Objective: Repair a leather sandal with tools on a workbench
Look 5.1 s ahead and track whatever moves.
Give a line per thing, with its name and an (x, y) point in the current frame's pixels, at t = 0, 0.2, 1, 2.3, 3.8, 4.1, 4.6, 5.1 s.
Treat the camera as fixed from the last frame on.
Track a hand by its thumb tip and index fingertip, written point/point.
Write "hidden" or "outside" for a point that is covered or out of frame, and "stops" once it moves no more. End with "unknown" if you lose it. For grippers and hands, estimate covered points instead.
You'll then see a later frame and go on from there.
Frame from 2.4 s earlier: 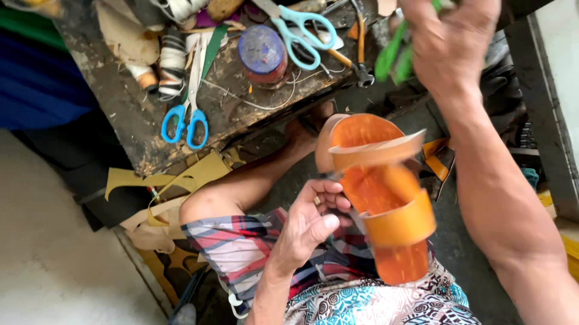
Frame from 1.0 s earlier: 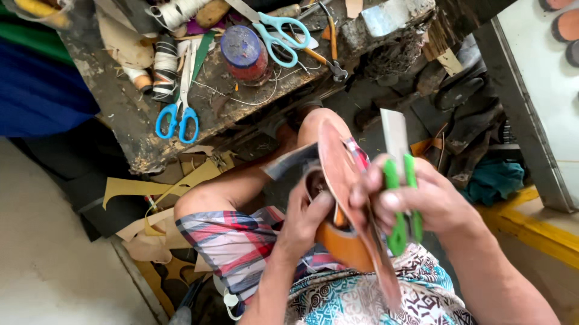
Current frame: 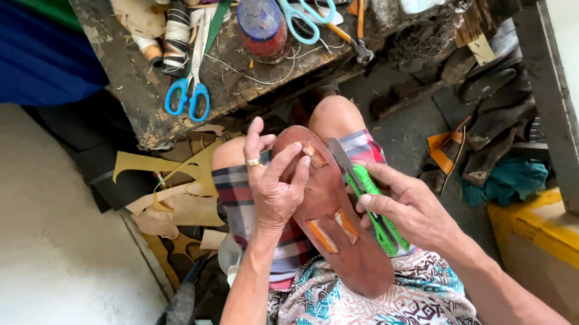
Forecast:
green utility knife: (367, 199) (361, 193) (339, 184) (329, 173) (347, 186) (346, 185) (339, 178) (337, 174)
left hand: (303, 156)/(298, 144) (300, 161)/(296, 152) (294, 163)/(293, 166) (296, 159)/(297, 163) stops
right hand: (365, 200)/(353, 166) (362, 200)/(349, 166) (349, 208)/(339, 171) (341, 196)/(330, 163) (357, 209)/(350, 175) (355, 208)/(346, 174) (352, 200)/(339, 166) (350, 196)/(336, 163)

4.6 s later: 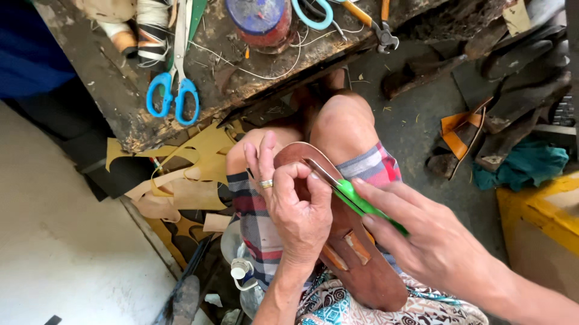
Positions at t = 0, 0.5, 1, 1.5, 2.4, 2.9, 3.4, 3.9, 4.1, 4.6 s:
green utility knife: (355, 197) (352, 192) (360, 202) (361, 206) (365, 201) (367, 192) (370, 194) (358, 194) (353, 190) (350, 185)
left hand: (309, 177)/(309, 177) (307, 175)/(307, 176) (306, 175)/(306, 179) (305, 185)/(304, 186) (310, 185)/(309, 172) (312, 182)/(331, 169) (313, 179)/(310, 175) stops
right hand: (369, 224)/(354, 183) (367, 219)/(352, 179) (373, 230)/(357, 192) (378, 238)/(366, 198) (373, 227)/(365, 188) (378, 219)/(374, 180) (380, 219)/(378, 180) (370, 220)/(361, 180) (366, 216)/(356, 175) (367, 212)/(353, 172)

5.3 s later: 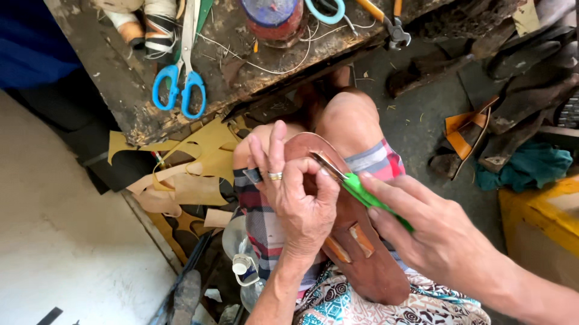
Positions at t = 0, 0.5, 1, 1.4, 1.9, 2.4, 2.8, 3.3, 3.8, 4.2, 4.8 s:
green utility knife: (360, 190) (369, 197) (368, 196) (358, 191) (368, 197) (361, 189) (368, 197) (375, 200) (361, 191) (370, 202) (372, 205)
right hand: (376, 218)/(364, 178) (381, 226)/(372, 183) (380, 223)/(371, 184) (374, 218)/(364, 178) (382, 222)/(370, 183) (378, 218)/(365, 179) (383, 225)/(372, 185) (385, 226)/(377, 186) (372, 218)/(366, 180) (382, 225)/(372, 185) (389, 234)/(376, 194)

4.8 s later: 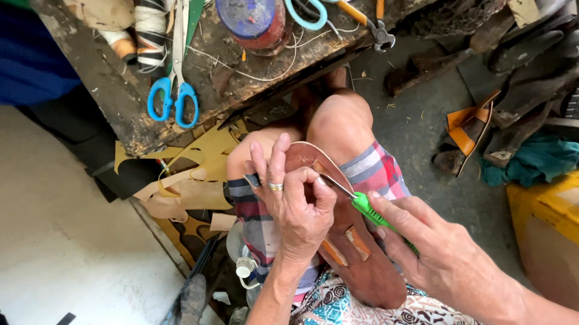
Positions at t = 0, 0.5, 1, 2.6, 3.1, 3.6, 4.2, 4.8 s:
orange-brown leather sandal: (343, 225) (338, 223) (328, 224) (313, 144) (293, 139) (289, 141) (297, 143) (325, 147)
green utility knife: (366, 209) (363, 207) (374, 192) hidden outside outside hidden hidden
orange-handled pincers: (372, 19) (372, 19) (372, 19) (372, 19) (372, 19) outside hidden hidden
left hand: (312, 178)/(312, 181) (309, 184)/(307, 187) (277, 176)/(279, 154) (216, 194)/(217, 168) (233, 206)/(246, 186) (239, 216)/(269, 200) (244, 224)/(266, 216) (319, 227)/(325, 214)
right hand: (383, 237)/(370, 197) (378, 235)/(368, 197) (383, 218)/(381, 179) unknown

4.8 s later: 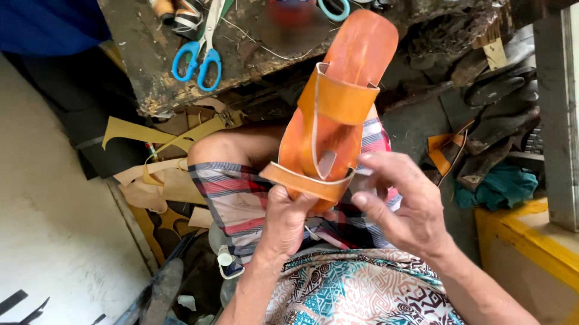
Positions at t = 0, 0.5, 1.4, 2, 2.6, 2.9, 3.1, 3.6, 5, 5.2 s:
orange-brown leather sandal: (335, 117) (339, 110) (348, 128) (331, 148) (378, 226) (361, 202) (354, 200) (345, 206) (346, 212) (342, 208)
left hand: (322, 188)/(326, 182) (327, 165)/(324, 154) (375, 178)/(362, 152) (361, 190)/(333, 160) (344, 198)/(329, 163) (353, 166)/(353, 163) (343, 160)/(343, 147) (331, 163)/(334, 162) (338, 173)/(335, 168) (346, 171)/(335, 159)
right hand: (358, 196)/(362, 161) (399, 216)/(388, 216) (389, 175)/(407, 136) (396, 171)/(406, 118) (395, 171)/(325, 144) (370, 170)/(359, 130) (360, 165)/(358, 137) (354, 172)/(351, 140) (344, 173)/(348, 138) (345, 172)/(342, 133)

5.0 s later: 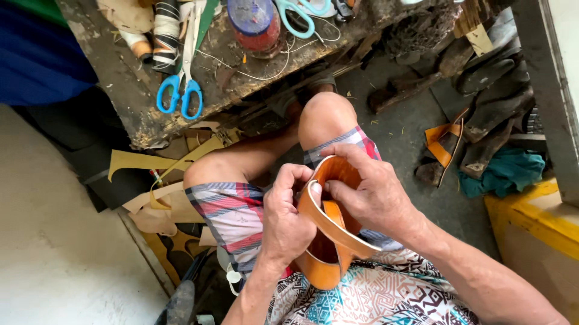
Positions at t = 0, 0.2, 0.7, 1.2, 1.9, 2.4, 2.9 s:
orange-brown leather sandal: (330, 221) (327, 218) (334, 209) (326, 209) stops
light blue scissors: (297, 13) (297, 13) (283, 2) (340, 105) (399, 213) (384, 210) (380, 202)
left hand: (318, 184)/(314, 180) (325, 181)/(313, 171) (328, 168)/(316, 163) (320, 169)/(314, 161) (308, 158)/(311, 160) stops
right hand: (326, 183)/(324, 149) (327, 182)/(319, 145) (316, 27)/outside unknown

